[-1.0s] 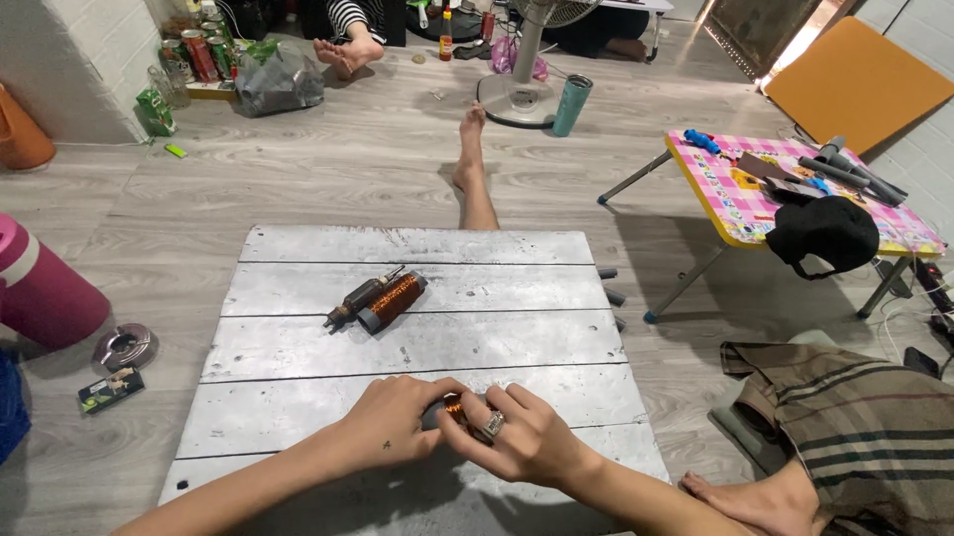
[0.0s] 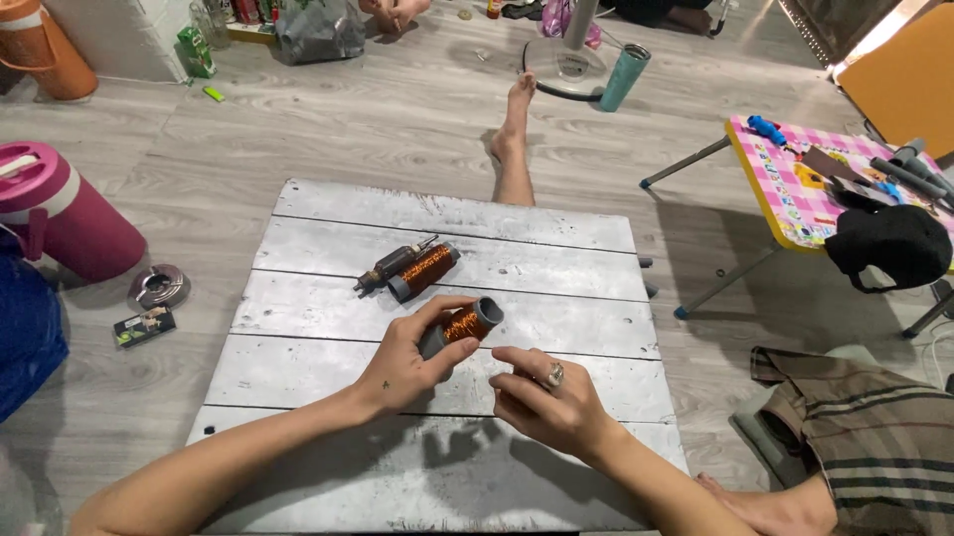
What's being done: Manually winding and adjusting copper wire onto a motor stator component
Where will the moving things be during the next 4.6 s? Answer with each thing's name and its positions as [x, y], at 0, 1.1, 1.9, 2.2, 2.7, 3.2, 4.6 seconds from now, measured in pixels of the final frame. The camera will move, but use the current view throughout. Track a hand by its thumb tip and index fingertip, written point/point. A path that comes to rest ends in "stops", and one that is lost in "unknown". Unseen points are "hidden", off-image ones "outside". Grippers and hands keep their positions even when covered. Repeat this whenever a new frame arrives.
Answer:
gray tube wound with copper wire: [461, 326] [456, 365] [464, 324] [466, 328] [450, 327] [467, 461] [482, 409]
small bundle of copper wire: hidden [556, 367] [560, 447] [511, 438] [508, 402] [534, 373] [530, 362]
left hand: [473, 347]/[481, 305] [476, 393]/[475, 344] [463, 329]/[476, 288] [470, 333]/[481, 299] [447, 321]/[462, 293] [465, 493]/[474, 454] [480, 444]/[500, 396]
right hand: [502, 386]/[501, 382] [519, 383]/[525, 362] [532, 488]/[552, 465] [475, 459]/[466, 459] [481, 402]/[478, 368] [516, 412]/[527, 386] [515, 385]/[512, 361]

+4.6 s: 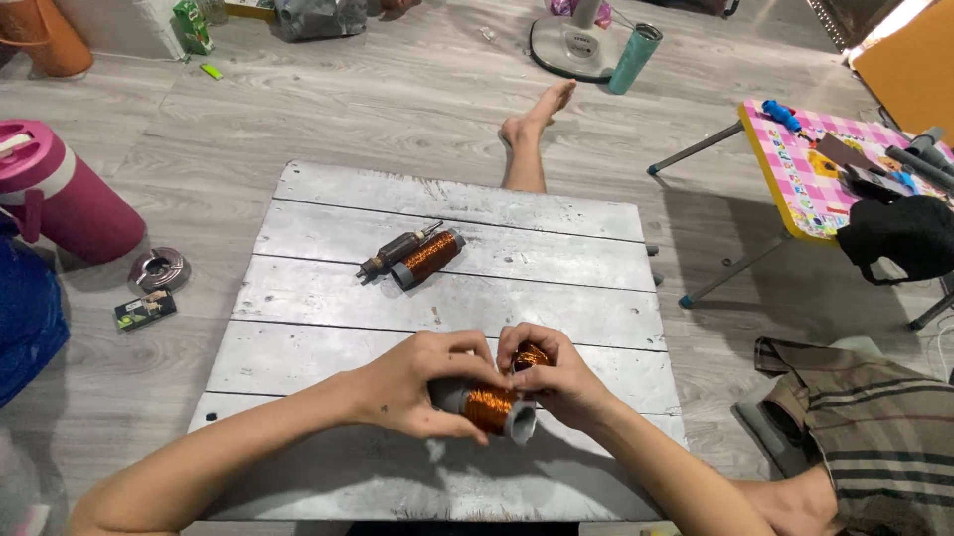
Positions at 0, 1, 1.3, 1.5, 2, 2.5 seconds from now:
gray tube wound with copper wire: [483, 408] [466, 340] [455, 328] [470, 388] [471, 377] [464, 340]
small bundle of copper wire: [532, 359] [532, 386] [528, 372] [524, 361] hidden hidden
left hand: [481, 444]/[502, 395] [480, 364]/[470, 315] [465, 360]/[459, 304] [477, 420]/[488, 364] [462, 391]/[466, 367] [460, 365]/[474, 316]
right hand: [516, 383]/[513, 358] [494, 384]/[501, 375] [491, 378]/[491, 375] [490, 371]/[492, 367] [493, 394]/[486, 382] [491, 403]/[474, 395]

